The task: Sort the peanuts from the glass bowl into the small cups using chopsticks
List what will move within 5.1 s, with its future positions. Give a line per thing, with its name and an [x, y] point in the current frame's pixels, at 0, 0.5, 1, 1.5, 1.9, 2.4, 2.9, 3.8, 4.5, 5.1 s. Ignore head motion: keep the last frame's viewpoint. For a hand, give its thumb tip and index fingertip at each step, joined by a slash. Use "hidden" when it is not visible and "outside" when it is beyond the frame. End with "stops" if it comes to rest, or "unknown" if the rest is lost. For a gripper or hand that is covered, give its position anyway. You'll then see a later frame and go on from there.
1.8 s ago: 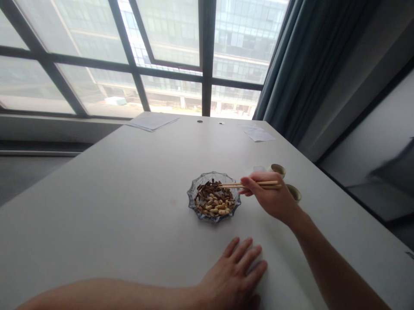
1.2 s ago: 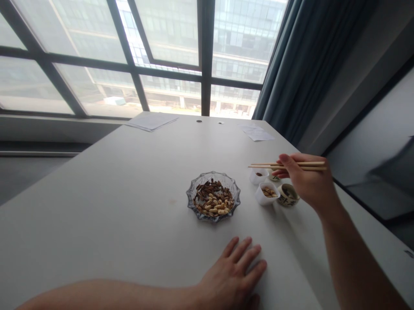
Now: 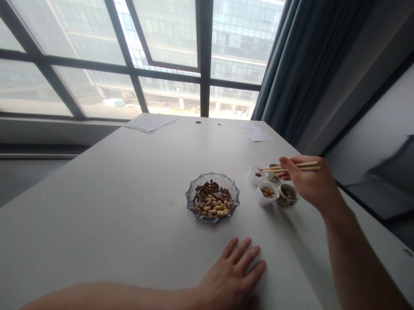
pair of wooden chopsticks: [289, 168] [282, 170] [246, 186] [249, 185] [248, 184] [280, 172] [270, 178] [252, 184] [296, 165] [255, 187]
small dark nut: hidden hidden hidden hidden [223, 185] [239, 169] hidden hidden hidden hidden
right hand: [278, 158]/[279, 166] [269, 160]/[266, 169] [238, 177]/[241, 187] [237, 177]/[239, 186] [236, 177]/[239, 188] [267, 161]/[266, 173] [259, 168]/[259, 178] [239, 180]/[242, 189] [284, 153]/[284, 163] [241, 181]/[246, 194]

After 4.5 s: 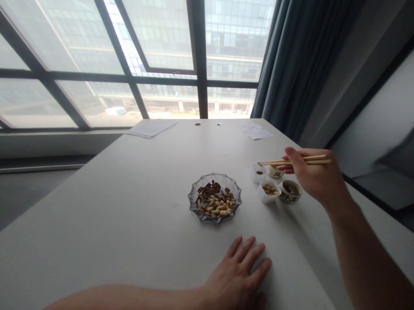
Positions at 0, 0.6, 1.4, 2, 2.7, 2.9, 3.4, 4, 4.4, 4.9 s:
pair of wooden chopsticks: [294, 161] [255, 185] [254, 183] [286, 166] [267, 184] [273, 186] [254, 194] [256, 196] [251, 196] [309, 176]
peanut: hidden hidden hidden hidden hidden hidden hidden hidden [222, 204] [258, 181]
right hand: [282, 149]/[283, 159] [240, 180]/[246, 192] [240, 177]/[246, 191] [272, 156]/[271, 166] [253, 175]/[254, 184] [256, 176]/[259, 185] [237, 187]/[247, 199] [237, 195]/[244, 203] [234, 194]/[241, 204] [286, 166]/[289, 175]

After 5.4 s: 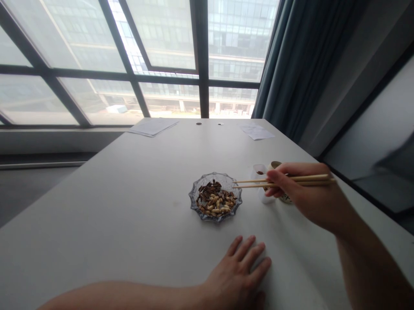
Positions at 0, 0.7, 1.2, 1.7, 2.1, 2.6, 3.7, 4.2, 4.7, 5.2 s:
pair of wooden chopsticks: [285, 183] [250, 194] [322, 156] [271, 180] [248, 196] [321, 174] [241, 197] [284, 175] [315, 157] [252, 187]
peanut: hidden [222, 200] [281, 160] hidden hidden hidden hidden hidden hidden hidden
peanut: hidden hidden hidden hidden [218, 205] [264, 182] hidden hidden hidden hidden
peanut: hidden hidden hidden hidden hidden hidden [211, 198] [237, 176] hidden hidden
right hand: [266, 173]/[267, 184] [235, 190]/[243, 203] [309, 144]/[311, 154] [258, 170]/[259, 179] [233, 186]/[239, 200] [297, 160]/[298, 169] [228, 193]/[236, 205] [269, 164]/[268, 174] [302, 145]/[303, 156] [240, 183]/[243, 192]

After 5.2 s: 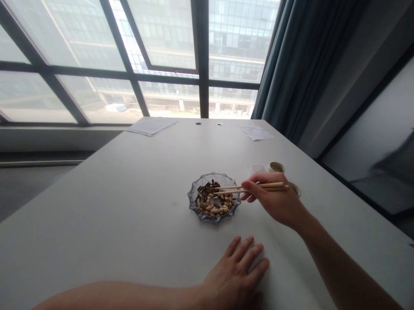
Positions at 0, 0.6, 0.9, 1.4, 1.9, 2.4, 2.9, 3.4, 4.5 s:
pair of wooden chopsticks: [251, 188] [251, 187] [310, 160] [289, 168] [246, 193] [254, 187] [307, 160] [246, 190] [319, 159]
peanut: hidden [216, 188] [269, 162] hidden hidden hidden hidden hidden hidden
right hand: [239, 184]/[242, 193] [240, 179]/[241, 188] [299, 146]/[299, 156] [279, 157]/[278, 165] [234, 189]/[238, 198] [243, 179]/[245, 188] [295, 149]/[297, 160] [236, 181]/[237, 191] [308, 146]/[308, 156]

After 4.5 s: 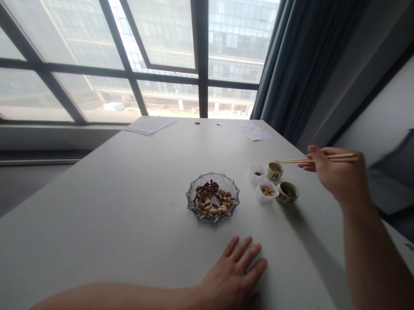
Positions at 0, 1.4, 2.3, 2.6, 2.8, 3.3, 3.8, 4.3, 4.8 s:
pair of wooden chopsticks: [317, 159] [246, 192] [281, 182] [239, 198] [239, 198] [238, 199] [236, 200] [241, 197] [310, 160]
peanut: hidden hidden hidden hidden hidden hidden hidden [208, 199] [278, 161]
right hand: [306, 146]/[306, 156] [241, 177]/[241, 190] [267, 169]/[263, 179] [226, 195]/[231, 205] [227, 195]/[232, 205] [226, 194]/[233, 206] [224, 194]/[227, 202] [228, 191]/[232, 203] [299, 147]/[301, 159]

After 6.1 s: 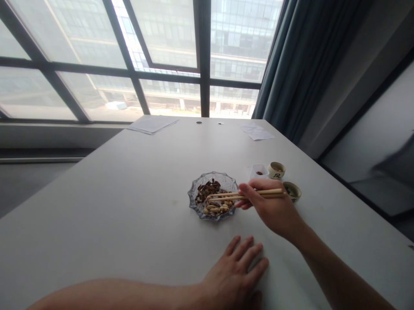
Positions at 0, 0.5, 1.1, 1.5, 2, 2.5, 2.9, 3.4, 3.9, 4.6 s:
pair of wooden chopsticks: [247, 195] [317, 159] [273, 184] [249, 199] [328, 172] [306, 178] [256, 198] [310, 174] [312, 174] [260, 190]
peanut: [210, 197] [277, 160] hidden hidden hidden hidden hidden hidden hidden hidden
peanut: hidden hidden hidden [214, 209] [268, 176] hidden hidden hidden hidden hidden
peanut: hidden hidden hidden hidden hidden hidden [223, 208] [255, 176] hidden hidden
right hand: [236, 186]/[238, 200] [305, 146]/[306, 158] [262, 174]/[261, 184] [237, 193]/[241, 205] [306, 156]/[305, 164] [286, 166]/[285, 177] [242, 192]/[249, 203] [290, 161]/[290, 167] [290, 163]/[290, 169] [245, 185]/[250, 197]

